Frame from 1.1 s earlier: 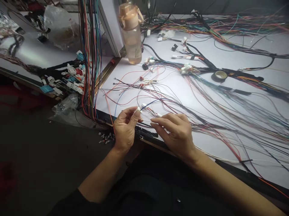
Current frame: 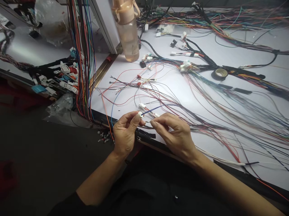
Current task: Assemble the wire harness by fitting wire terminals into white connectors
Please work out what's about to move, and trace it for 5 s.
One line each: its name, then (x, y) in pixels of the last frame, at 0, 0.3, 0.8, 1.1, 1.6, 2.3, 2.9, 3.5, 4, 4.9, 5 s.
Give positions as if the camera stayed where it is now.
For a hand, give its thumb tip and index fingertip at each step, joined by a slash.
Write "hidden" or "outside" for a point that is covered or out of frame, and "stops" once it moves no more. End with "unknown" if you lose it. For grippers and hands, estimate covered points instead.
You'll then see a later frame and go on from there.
white connector with blue wires: (140, 115) (141, 116) (148, 123) (149, 124) (149, 124) (151, 126) (154, 127) (156, 128) (158, 133) stops
thin black wire with terminal: (151, 122) (152, 121) (156, 121) (156, 123) (157, 123) (158, 126) (161, 127) (163, 129) (164, 136) (167, 135) (167, 136)
left hand: (139, 116)/(138, 113) (139, 118)/(139, 114) (146, 126)/(145, 120) (147, 125)/(148, 121) (148, 125)/(151, 121) (150, 128)/(152, 123) (152, 130)/(153, 125) (154, 131)/(156, 126) (155, 135)/(157, 128) (158, 136)/(161, 129) (158, 136)/(161, 130)
right hand: (153, 123)/(151, 125) (155, 122)/(153, 125) (159, 120)/(154, 123) (160, 123)/(155, 124) (161, 124)/(156, 124) (162, 126)/(159, 127) (164, 128)/(161, 128) (167, 131)/(164, 132) (167, 137)/(166, 138) (169, 134)/(167, 137) (170, 134)/(166, 136)

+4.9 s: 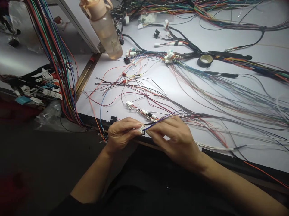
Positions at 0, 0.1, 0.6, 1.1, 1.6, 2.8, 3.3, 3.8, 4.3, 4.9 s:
white connector with blue wires: (142, 129) (143, 130) (145, 133) (146, 134) (147, 138) (143, 132) (152, 132) (152, 130) stops
thin black wire with terminal: (148, 131) (148, 133) (150, 135) (151, 135) (152, 140) (151, 130) (159, 131) (159, 129) (159, 129) (158, 127)
thin white wire with terminal: hidden hidden hidden hidden hidden hidden hidden (140, 107) (139, 110) (153, 104)
left hand: (141, 133)/(142, 127) (141, 133)/(143, 127) (144, 137)/(146, 130) (146, 138)/(148, 131) (148, 141)/(150, 134) (144, 137)/(145, 131) (153, 136)/(156, 131) (153, 133)/(155, 128) (153, 132)/(155, 128) (152, 131)/(155, 126)
right hand: (150, 130)/(148, 133) (150, 131)/(148, 133) (151, 133)/(150, 136) (155, 135)/(152, 135) (156, 139)/(151, 139) (171, 130)/(166, 130) (143, 111)/(144, 112) (140, 108)/(141, 109) (141, 108)/(143, 110) (152, 103)/(154, 108)

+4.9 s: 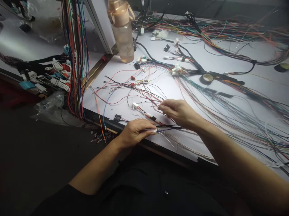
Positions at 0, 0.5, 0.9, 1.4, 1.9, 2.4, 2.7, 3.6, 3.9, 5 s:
white connector with blue wires: (154, 131) (150, 126) (151, 127) (151, 128) (149, 126) (151, 127) (151, 127) (149, 124) (148, 123) (148, 97)
thin white wire with terminal: (159, 109) (159, 121) (156, 121) (157, 123) (157, 125) (155, 126) (156, 124) (153, 122) (152, 122) (158, 105)
left hand: (156, 133)/(159, 129) (150, 129)/(154, 124) (151, 129)/(155, 125) (151, 131)/(155, 126) (149, 127)/(150, 123) (152, 130)/(154, 125) (151, 129)/(153, 125) (148, 125)/(148, 121) (146, 125)/(147, 122) (159, 99)/(162, 101)
right hand: (159, 107)/(159, 112) (161, 119)/(160, 125) (158, 123)/(156, 125) (159, 124)/(158, 126) (161, 126)/(158, 128) (158, 125)/(158, 130) (158, 126)/(157, 127) (155, 122)/(153, 123) (152, 123)/(150, 125) (161, 109)/(159, 115)

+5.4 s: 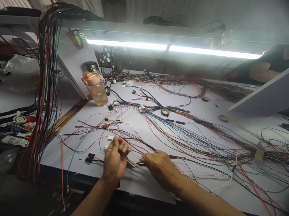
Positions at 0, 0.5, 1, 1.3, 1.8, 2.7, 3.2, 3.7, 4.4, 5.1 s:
white connector with blue wires: (111, 139) (110, 133) (111, 131) (111, 131) (111, 131) (111, 131) stops
thin white wire with terminal: (132, 157) (122, 152) (126, 148) hidden hidden hidden hidden hidden hidden hidden
left hand: (121, 136)/(122, 142) (119, 132)/(120, 135) (119, 130)/(120, 135) (118, 130)/(119, 135) (119, 129)/(120, 134) (119, 130)/(121, 135) (120, 129)/(121, 135) stops
right hand: (143, 158)/(147, 166) (155, 112)/(151, 110) (150, 107)/(150, 107) (151, 109)/(149, 107) (151, 100)/(151, 99) (144, 94)/(143, 97) (143, 96)/(144, 99) (143, 100)/(143, 101) (143, 98)/(143, 100) (143, 96)/(143, 101)

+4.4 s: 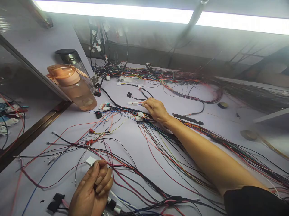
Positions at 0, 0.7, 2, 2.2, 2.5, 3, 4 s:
white connector with blue wires: (91, 161) (91, 162) (95, 165) (92, 162) (78, 175) outside (60, 206)
thin white wire with terminal: hidden hidden (99, 190) (97, 185) (90, 206) outside outside
left hand: (103, 162)/(104, 166) (104, 160)/(105, 165) (88, 168)/(107, 164) (85, 170)/(106, 164) (73, 195)/(96, 181) outside/(68, 214) outside/(62, 196)
right hand: (142, 104)/(142, 107) (142, 102)/(142, 107) (140, 114)/(138, 107) (126, 162)/(129, 154) outside outside outside

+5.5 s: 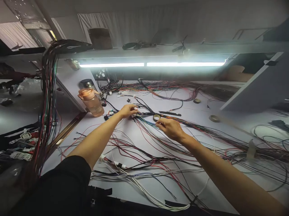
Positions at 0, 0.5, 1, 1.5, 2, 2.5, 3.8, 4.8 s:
left hand: (137, 112)/(138, 108) (143, 122)/(146, 119) (136, 123)/(141, 117) (130, 127)/(137, 115) (135, 120)/(135, 110) (134, 108)/(137, 102) (136, 110)/(134, 107) (129, 115)/(129, 116)
right hand: (158, 124)/(157, 125) (165, 113)/(164, 114) (206, 112)/(205, 112) (226, 122)/(223, 120) (197, 145)/(196, 146) (191, 147)/(187, 148) (229, 164)/(231, 171) (147, 117)/(144, 114)

